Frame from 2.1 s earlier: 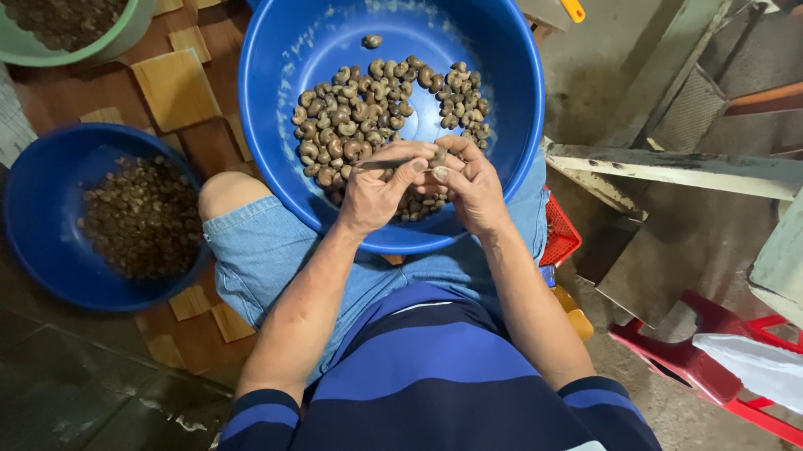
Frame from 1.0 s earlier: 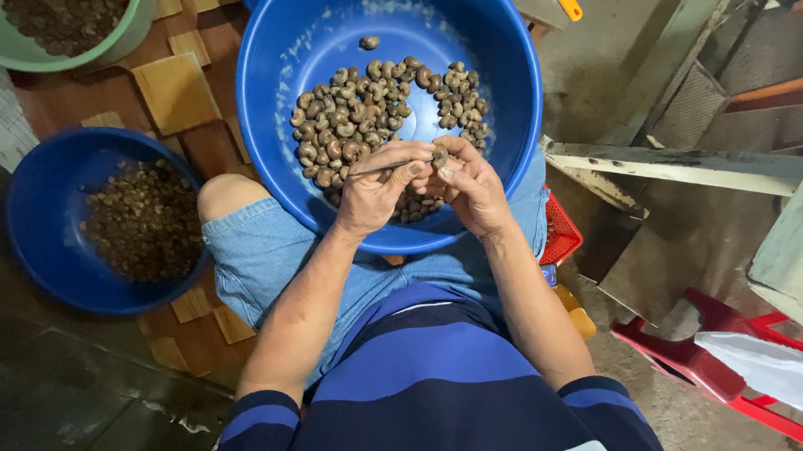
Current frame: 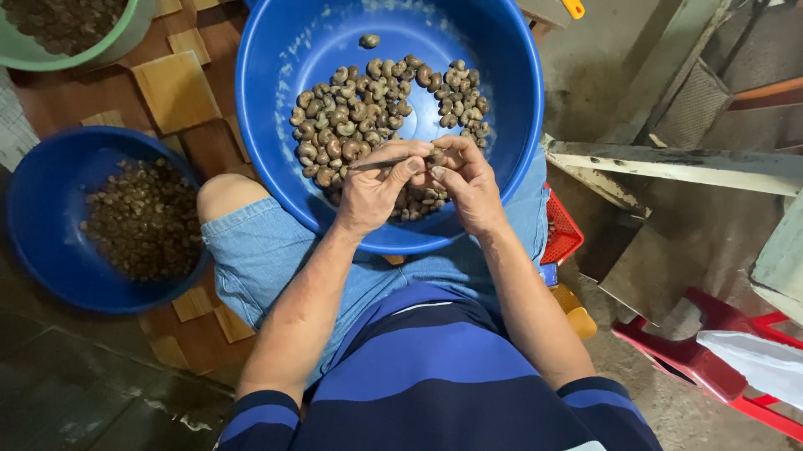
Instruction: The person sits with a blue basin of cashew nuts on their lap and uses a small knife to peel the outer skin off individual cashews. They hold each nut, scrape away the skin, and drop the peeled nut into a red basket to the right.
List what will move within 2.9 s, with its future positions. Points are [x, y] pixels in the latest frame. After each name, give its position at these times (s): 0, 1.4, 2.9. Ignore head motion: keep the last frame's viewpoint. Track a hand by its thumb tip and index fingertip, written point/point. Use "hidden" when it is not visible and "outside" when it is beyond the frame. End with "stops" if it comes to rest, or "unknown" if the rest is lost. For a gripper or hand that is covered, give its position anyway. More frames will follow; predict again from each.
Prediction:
left hand: [417, 152]/[424, 144] [424, 157]/[428, 151] [423, 169]/[433, 159]

